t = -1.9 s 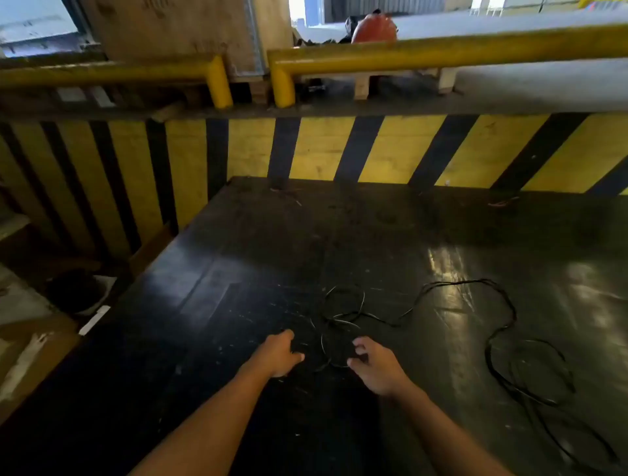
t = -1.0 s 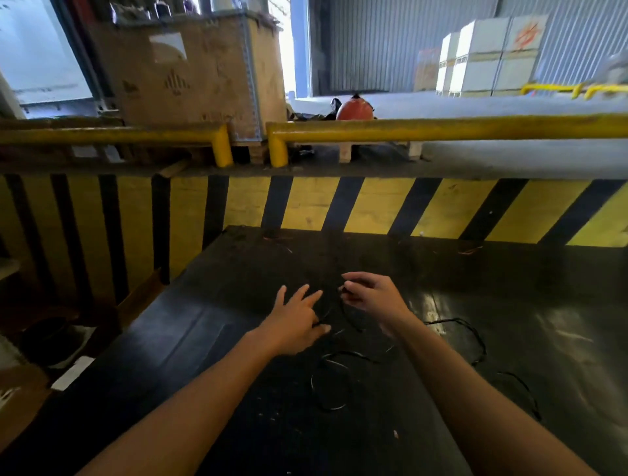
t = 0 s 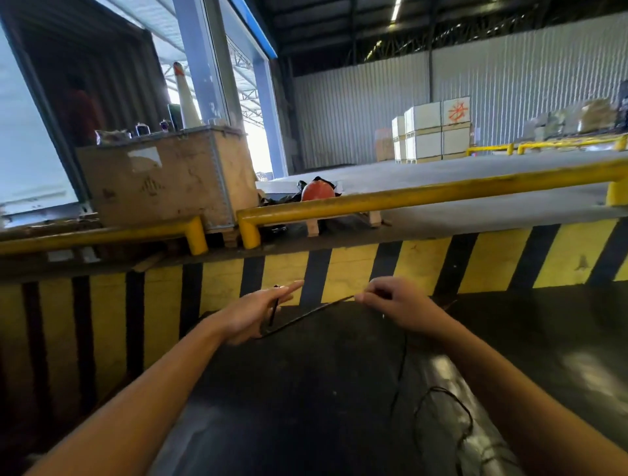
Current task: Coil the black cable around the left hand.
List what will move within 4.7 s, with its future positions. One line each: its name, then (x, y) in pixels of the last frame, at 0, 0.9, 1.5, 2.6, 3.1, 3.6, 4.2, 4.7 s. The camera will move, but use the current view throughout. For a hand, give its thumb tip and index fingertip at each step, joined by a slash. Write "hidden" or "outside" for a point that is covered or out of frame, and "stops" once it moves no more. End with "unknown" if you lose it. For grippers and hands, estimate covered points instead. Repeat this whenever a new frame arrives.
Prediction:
black cable: (378, 329) (394, 324) (330, 308) (309, 322) (333, 283) (336, 322) (319, 282) (319, 316)
left hand: (288, 284)/(306, 278) (305, 266)/(314, 258) (319, 215)/(339, 200) (316, 271)/(329, 257) (331, 235)/(361, 225) (339, 317)/(348, 317) (316, 240)/(332, 224) (327, 277)/(357, 276)
right hand: (353, 296)/(358, 306) (394, 287)/(401, 299) (339, 391)/(343, 407) (361, 345)/(363, 348) (352, 335)/(351, 348) (393, 257)/(397, 263) (336, 360)/(335, 363) (364, 252)/(372, 263)

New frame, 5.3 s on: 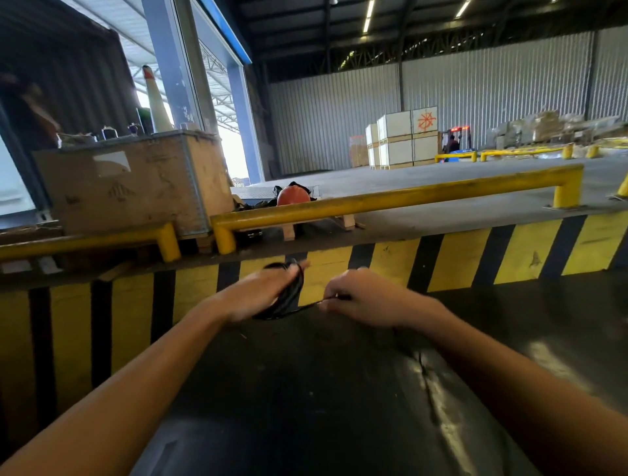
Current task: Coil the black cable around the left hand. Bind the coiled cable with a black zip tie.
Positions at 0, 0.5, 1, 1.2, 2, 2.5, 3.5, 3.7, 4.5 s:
black cable: (286, 294) (295, 299) (269, 287) (299, 345) (282, 315) (316, 300) (336, 379) (339, 391) outside
left hand: (300, 265)/(313, 266) (295, 258)/(331, 254) (270, 253)/(282, 240) (317, 315)/(322, 325) (297, 283)/(309, 281) (306, 260)/(340, 254) (357, 338)/(343, 366) (351, 341)/(333, 372) outside
right hand: (318, 301)/(322, 306) (339, 283)/(349, 305) (339, 302)/(344, 308) (348, 268)/(361, 267) (330, 319)/(330, 324) (328, 355)/(327, 365) (350, 328)/(342, 330) (349, 339)/(339, 344) outside

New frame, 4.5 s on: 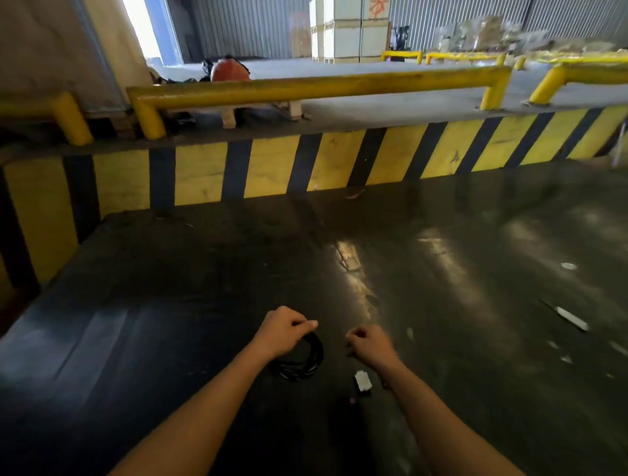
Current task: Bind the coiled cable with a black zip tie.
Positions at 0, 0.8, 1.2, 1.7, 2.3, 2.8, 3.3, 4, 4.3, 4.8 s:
black cable: (297, 357) (269, 340) (300, 313) (302, 295) (289, 274) (286, 256) (288, 244) (300, 235) (299, 239) (292, 225)
black tie strap with white tab: hidden (329, 320) (328, 269) (329, 257) (320, 230) (326, 202) (343, 175) (307, 194) (306, 196) (289, 181)
left hand: (316, 320)/(310, 333) (293, 308)/(294, 309) (325, 278)/(328, 288) (335, 274)/(333, 275) (319, 242)/(315, 256) (300, 207)/(307, 227) (299, 192)/(308, 204) (294, 182)/(308, 175) (299, 186)/(313, 188) (282, 176)/(290, 187)
right hand: (347, 336)/(340, 340) (333, 325)/(331, 312) (326, 268)/(334, 260) (331, 248)/(331, 251) (328, 230)/(321, 217) (346, 189)/(330, 200) (342, 173)/(348, 161) (310, 183)/(298, 194) (312, 178)/(298, 195) (316, 203)/(308, 172)

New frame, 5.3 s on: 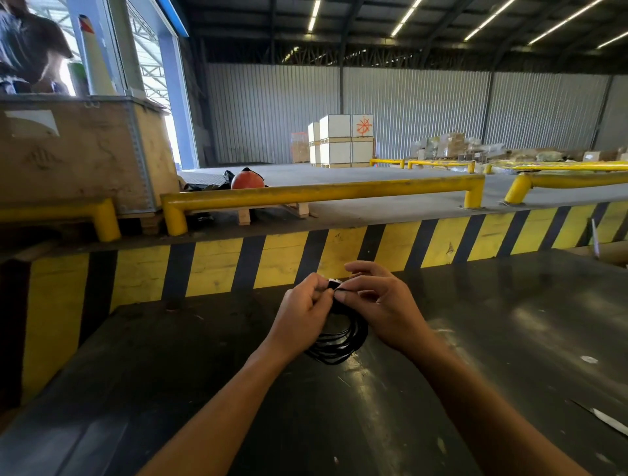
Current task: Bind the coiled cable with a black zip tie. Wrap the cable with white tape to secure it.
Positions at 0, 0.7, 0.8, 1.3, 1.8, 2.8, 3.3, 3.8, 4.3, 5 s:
black cable: (336, 336) (356, 385) (365, 396) (393, 450) outside (402, 308) (410, 308) (410, 306) (406, 318) (391, 314)
black tie strap with white tab: (334, 287) (359, 347) (368, 355) (414, 433) hidden hidden hidden hidden hidden (415, 324)
black tie strap with white tab: outside outside outside outside outside (423, 275) (431, 276) (443, 258) (449, 276) (434, 295)
left hand: (331, 289)/(336, 296) (357, 325)/(361, 351) (364, 334)/(369, 358) (382, 441)/(375, 428) outside/(355, 451) (413, 286)/(418, 291) (418, 289)/(425, 292) (419, 294)/(426, 297) (414, 301)/(423, 303) (402, 278)/(397, 268)
right hand: (337, 295)/(333, 291) (364, 344)/(360, 345) (374, 352)/(369, 357) (423, 432)/(417, 442) outside (419, 285)/(406, 273) (424, 285)/(412, 280) (434, 258)/(428, 266) (433, 286)/(424, 275) (403, 303)/(410, 301)

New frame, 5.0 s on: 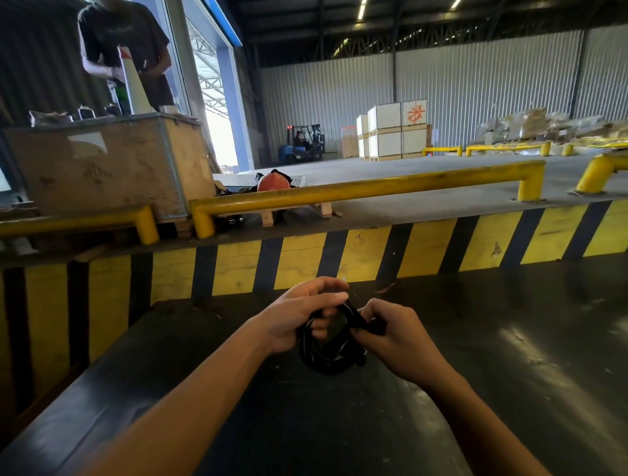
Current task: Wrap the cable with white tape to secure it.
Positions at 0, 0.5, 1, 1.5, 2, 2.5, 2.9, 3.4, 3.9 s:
black cable: (332, 342) (353, 316) (367, 347) (371, 347) (369, 342) (363, 340) (364, 350) (351, 368) (351, 392)
black tie strap with white tab: (359, 356) (369, 345) (359, 370) (365, 374) (369, 373) (362, 365) (352, 370) (338, 383) (327, 393)
black tie strap with white tab: (373, 325) (387, 314) (386, 306) (377, 310) (369, 304) (363, 300) (369, 317) (358, 341) (374, 381)
left hand: (346, 301)/(352, 286) (340, 314)/(348, 303) (358, 347)/(370, 327) (359, 342)/(374, 314) (357, 329)/(371, 310) (357, 324)/(367, 305) (358, 340)/(372, 314) (342, 347)/(359, 363) (334, 389)/(333, 379)
right hand: (351, 329)/(355, 328) (379, 318)/(380, 318) (387, 303)/(384, 299) (381, 304)/(371, 317) (372, 291)/(369, 283) (371, 314)/(363, 305) (376, 315)/(370, 307) (361, 338)/(354, 319) (375, 383)/(368, 387)

